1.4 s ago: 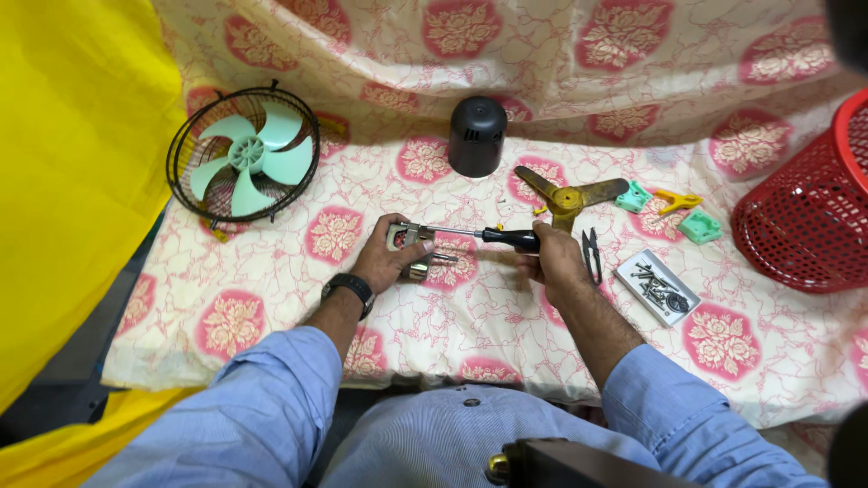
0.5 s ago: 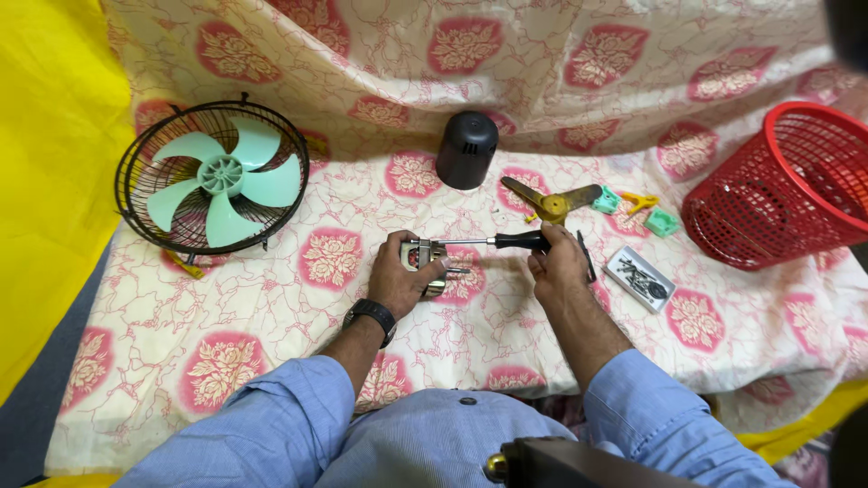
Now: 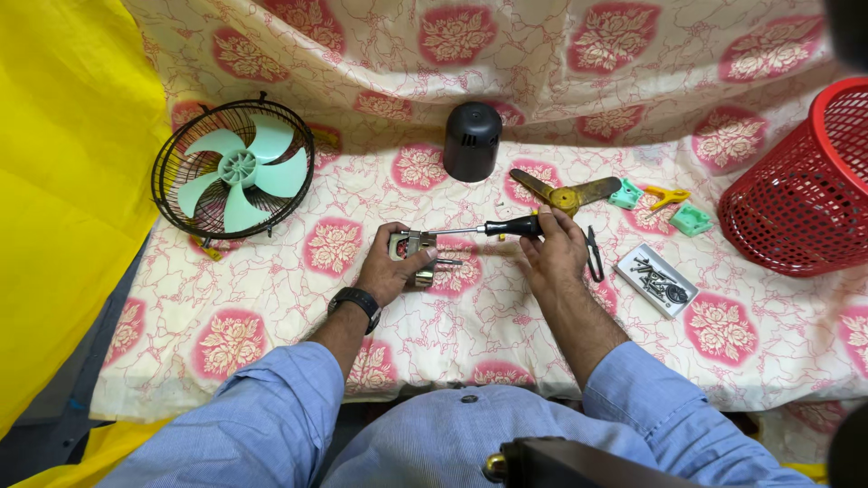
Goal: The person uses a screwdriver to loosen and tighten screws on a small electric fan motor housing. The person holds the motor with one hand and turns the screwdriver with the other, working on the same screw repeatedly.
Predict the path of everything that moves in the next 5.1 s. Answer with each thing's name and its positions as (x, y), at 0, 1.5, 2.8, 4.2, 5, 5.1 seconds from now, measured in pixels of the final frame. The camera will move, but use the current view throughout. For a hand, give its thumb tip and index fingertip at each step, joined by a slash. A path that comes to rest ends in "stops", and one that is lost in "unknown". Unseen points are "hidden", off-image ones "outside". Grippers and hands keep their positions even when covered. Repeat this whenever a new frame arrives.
right hand: (546, 210)/(552, 210) (554, 221)/(548, 223) (552, 232)/(553, 229) (551, 233)/(554, 227) (553, 237)/(550, 236) (553, 233)/(549, 235)

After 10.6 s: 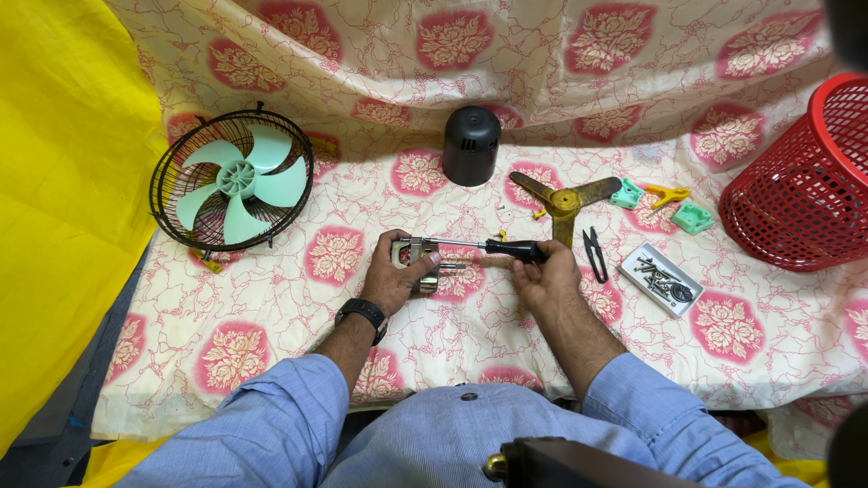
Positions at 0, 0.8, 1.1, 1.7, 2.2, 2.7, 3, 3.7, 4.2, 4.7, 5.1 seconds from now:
black-handled screwdriver: (494, 247) (494, 246) (493, 247) (496, 245) (510, 251) (514, 249) (510, 246) (509, 245) (508, 246) (512, 237) (495, 233)
left hand: (437, 259)/(411, 238) (436, 257)/(412, 237) (402, 231)/(409, 235) (406, 225)/(406, 232) (413, 214)/(409, 216) (426, 240)/(418, 237) (425, 242)/(416, 240) (437, 239)/(429, 240) (478, 238)/(475, 231) (451, 210)/(441, 201) (396, 245)/(360, 214)
right hand: (545, 239)/(537, 241) (541, 237)/(534, 240) (541, 237)/(534, 240) (546, 235)/(537, 239) (565, 247)/(553, 251) (565, 254)/(555, 258) (560, 251)/(550, 257) (549, 251)/(539, 256) (549, 257)/(538, 262) (551, 253)/(534, 261) (519, 248)/(508, 253)

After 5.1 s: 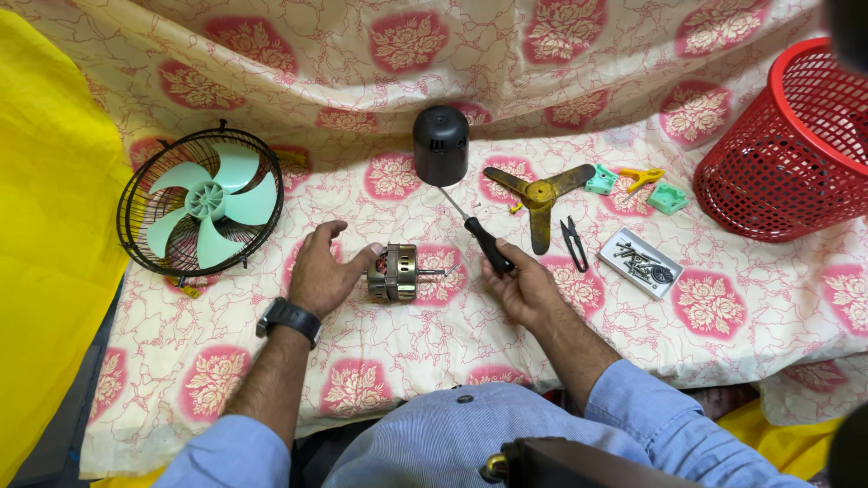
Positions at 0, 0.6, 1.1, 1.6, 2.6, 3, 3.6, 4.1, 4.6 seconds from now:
black-handled screwdriver: (476, 229) (480, 242) (467, 245) (454, 240) (480, 294) (475, 292) (476, 299) (477, 295) (480, 291)
small metal fan motor: (393, 272) (393, 273) (396, 271) (394, 267) (412, 262) stops
left hand: (377, 251)/(339, 223) (401, 305)/(357, 271) (412, 299)/(367, 260) (400, 269)/(368, 260) (434, 273)/(402, 233) (438, 267)/(407, 231) stops
right hand: (502, 242)/(491, 248) (463, 265)/(464, 268) (444, 271)/(451, 268) (430, 270)/(441, 267) (491, 293)/(484, 311) (487, 290)/(478, 309) (488, 292)/(465, 315) (486, 289)/(465, 309) (489, 281)/(472, 310)

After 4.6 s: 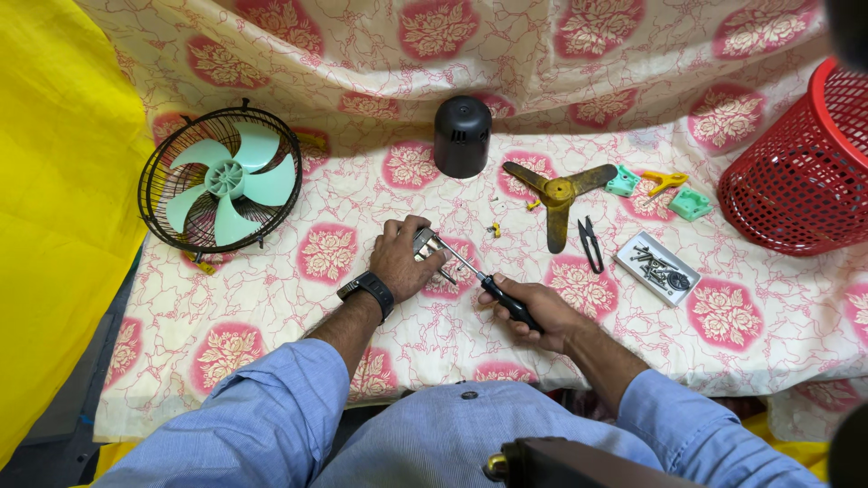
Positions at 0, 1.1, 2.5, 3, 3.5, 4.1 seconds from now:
black-handled screwdriver: (491, 286) (490, 258) (492, 240) stops
left hand: (446, 259)/(426, 223) (436, 257)/(412, 218) (442, 253)/(404, 216) stops
right hand: (500, 276)/(481, 304) (522, 242)/(516, 261) (550, 230)/(528, 234) (543, 221)/(530, 250) (539, 228)/(530, 233) (540, 227)/(528, 242)

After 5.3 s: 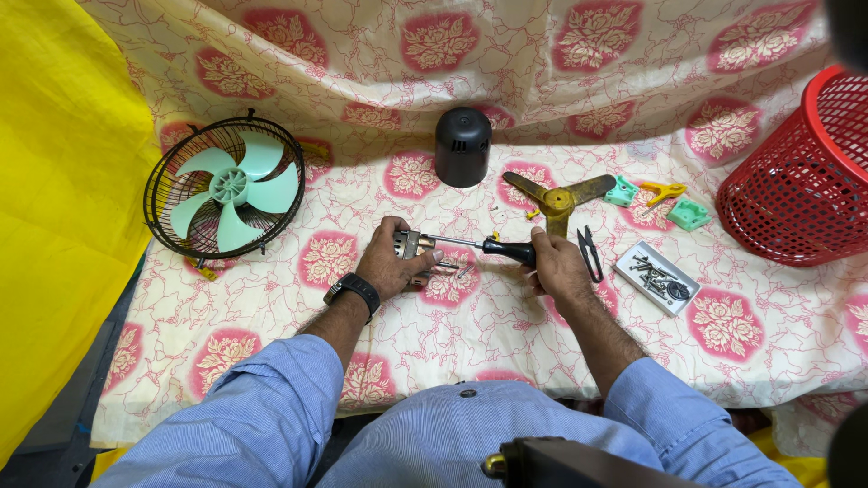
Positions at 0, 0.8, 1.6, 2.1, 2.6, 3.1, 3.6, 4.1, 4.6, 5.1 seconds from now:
right hand: (535, 228)/(528, 252) (555, 233)/(534, 234) (535, 242)/(529, 247) (535, 235)/(528, 253) (534, 244)/(529, 240) (544, 226)/(534, 225) (539, 230)/(529, 259) (536, 241)/(532, 231) (555, 225)/(538, 232) (537, 235)/(529, 249)

